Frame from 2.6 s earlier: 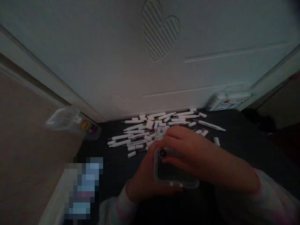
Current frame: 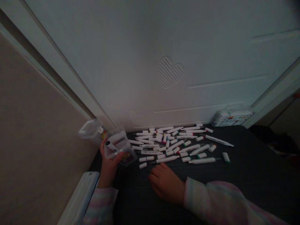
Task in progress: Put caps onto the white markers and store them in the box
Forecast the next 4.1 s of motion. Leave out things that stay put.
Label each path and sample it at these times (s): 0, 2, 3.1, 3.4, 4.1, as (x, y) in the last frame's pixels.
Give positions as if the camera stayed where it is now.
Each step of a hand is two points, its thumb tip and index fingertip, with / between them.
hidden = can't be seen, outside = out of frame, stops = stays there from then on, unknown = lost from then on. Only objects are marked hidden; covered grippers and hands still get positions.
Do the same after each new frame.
clear plastic box with hinged lid: (120, 148) (116, 153) stops
white marker with black-ended cap: (113, 148) (108, 154) stops
left hand: (123, 152)/(106, 138) (122, 162)/(96, 145) (122, 163)/(94, 147) (121, 163)/(93, 147) (121, 166)/(92, 149)

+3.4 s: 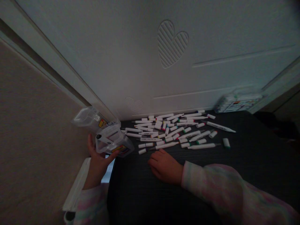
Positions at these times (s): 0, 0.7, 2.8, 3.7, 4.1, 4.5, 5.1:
white dual-tip marker: (150, 139) (150, 139) (150, 139) (150, 139) (150, 139) (154, 139) (156, 134)
left hand: (119, 150)/(90, 134) (119, 152)/(89, 136) (157, 142)/(151, 124) (150, 139)/(152, 139) (149, 141)/(152, 138) (149, 140)/(152, 138) (154, 136)/(154, 131)

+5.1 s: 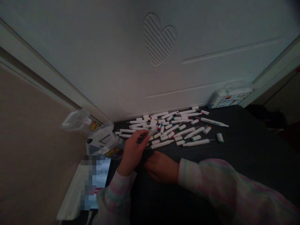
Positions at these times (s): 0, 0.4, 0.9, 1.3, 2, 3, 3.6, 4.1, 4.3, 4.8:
white dual-tip marker: (150, 134) (151, 142) (169, 157) (173, 157) (172, 157) (163, 151) (162, 147) stops
left hand: (148, 136)/(148, 131) (150, 143)/(152, 136) (171, 157)/(170, 152) (171, 155)/(173, 159) (174, 159)/(174, 161) (166, 151)/(167, 150) (164, 148)/(164, 147) stops
right hand: (147, 172)/(148, 171) (160, 159)/(158, 160) (171, 149)/(170, 151) (174, 150)/(172, 152) (171, 150)/(172, 153) (168, 141)/(170, 146) (180, 134)/(178, 136) (180, 137)/(178, 138) (182, 137)/(179, 137) (183, 136)/(180, 137)

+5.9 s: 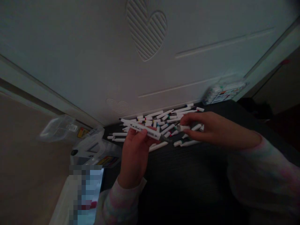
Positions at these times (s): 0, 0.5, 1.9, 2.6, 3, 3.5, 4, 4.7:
white dual-tip marker: (144, 131) (139, 134) (144, 154) (149, 157) (150, 160) (147, 157) (153, 166) (149, 168)
white marker cap with gray end: (185, 128) (197, 132) (184, 151) (188, 155) (188, 158) (186, 155) (196, 169) hidden
left hand: (148, 129)/(146, 128) (141, 132)/(138, 129) (141, 143)/(154, 150) (149, 143)/(153, 159) (148, 145)/(153, 171) (144, 146)/(150, 167) unknown
right hand: (183, 132)/(181, 130) (193, 136)/(191, 131) (178, 161)/(177, 152) (183, 165)/(178, 160) (185, 167)/(185, 167) (180, 165)/(178, 157) (183, 182)/(177, 164) (167, 182)/(170, 174)

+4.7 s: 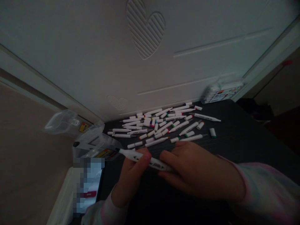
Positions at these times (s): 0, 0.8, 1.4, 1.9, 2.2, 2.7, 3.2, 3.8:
left hand: (149, 151)/(146, 166) (148, 157)/(144, 169) (149, 156)/(144, 169) (148, 155)/(144, 167) (148, 155)/(145, 166) (148, 157)/(145, 161) (147, 156)/(146, 160) (146, 153)/(146, 159)
right hand: (161, 173)/(164, 167) (147, 179)/(150, 171) (147, 179)/(150, 171) (146, 178)/(150, 170) (147, 178)/(151, 170) (147, 176)/(151, 170) (147, 175)/(151, 170) (149, 174)/(151, 171)

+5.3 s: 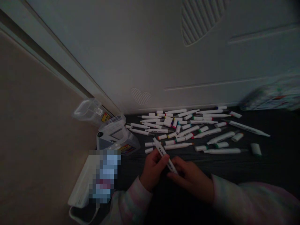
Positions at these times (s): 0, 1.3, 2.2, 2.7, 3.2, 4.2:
white dual-tip marker: (165, 156) (176, 151) (179, 147) (181, 145) stops
left hand: (171, 155)/(167, 158) (153, 152)/(157, 143) (157, 129)/(161, 126) (157, 123)/(159, 122) (159, 123)/(158, 123) (160, 125)/(160, 123)
right hand: (167, 175)/(168, 173) (173, 161)/(175, 166) (177, 153)/(177, 161) (178, 150)/(180, 159) stops

